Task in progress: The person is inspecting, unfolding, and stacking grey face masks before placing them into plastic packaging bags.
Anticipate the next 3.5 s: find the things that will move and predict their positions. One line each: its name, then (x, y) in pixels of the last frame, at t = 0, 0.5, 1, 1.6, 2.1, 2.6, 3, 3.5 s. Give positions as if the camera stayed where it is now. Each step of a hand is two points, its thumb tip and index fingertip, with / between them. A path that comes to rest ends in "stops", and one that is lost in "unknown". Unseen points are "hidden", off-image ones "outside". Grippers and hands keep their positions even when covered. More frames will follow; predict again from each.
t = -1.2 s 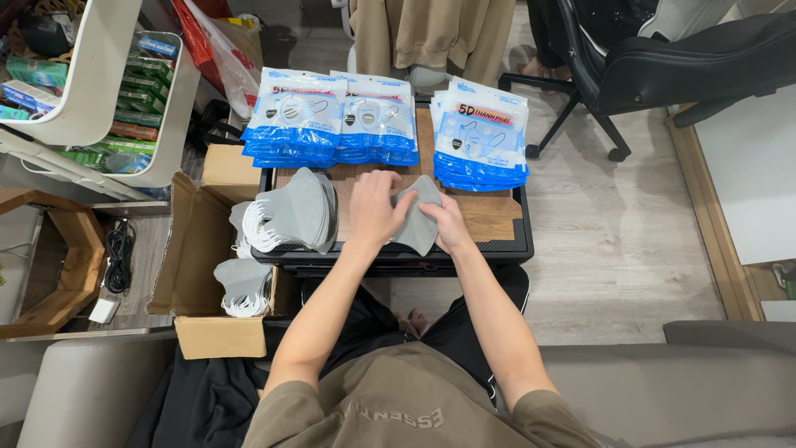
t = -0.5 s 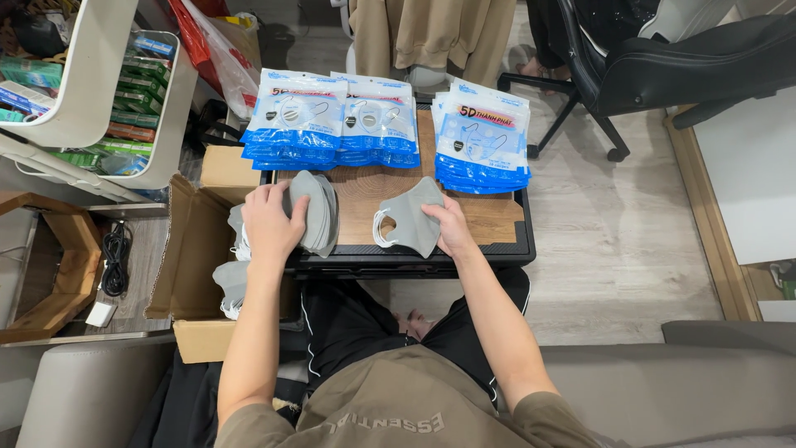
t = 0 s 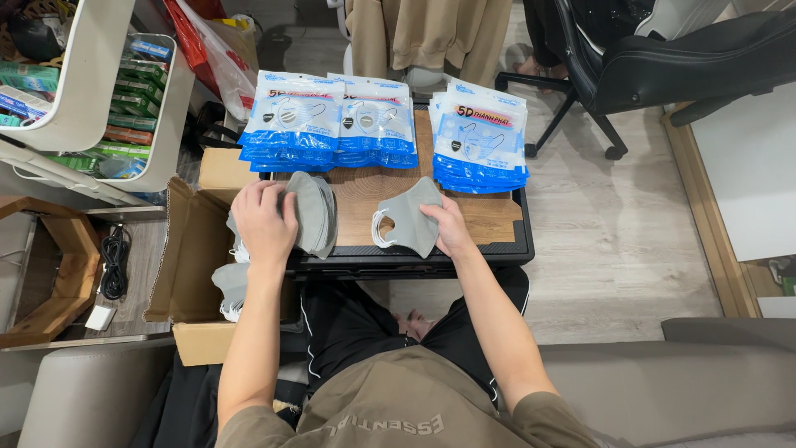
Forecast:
grey face mask: (302, 208) (379, 220) (420, 217) hidden hidden hidden hidden hidden
grey face mask: hidden (298, 211) (298, 211) (298, 211) (298, 211) (298, 211) (303, 208) (339, 207)
left hand: (294, 192)/(284, 189) (369, 200)/(367, 199) (414, 197)/(406, 198) (414, 197)/(404, 195) (330, 183)/(331, 182) (313, 201)/(285, 184) (301, 196)/(284, 187) (325, 192)/(319, 187)
right hand: (419, 207)/(417, 197) (422, 205)/(418, 194) (440, 191)/(419, 187) (423, 202)/(417, 192) stops

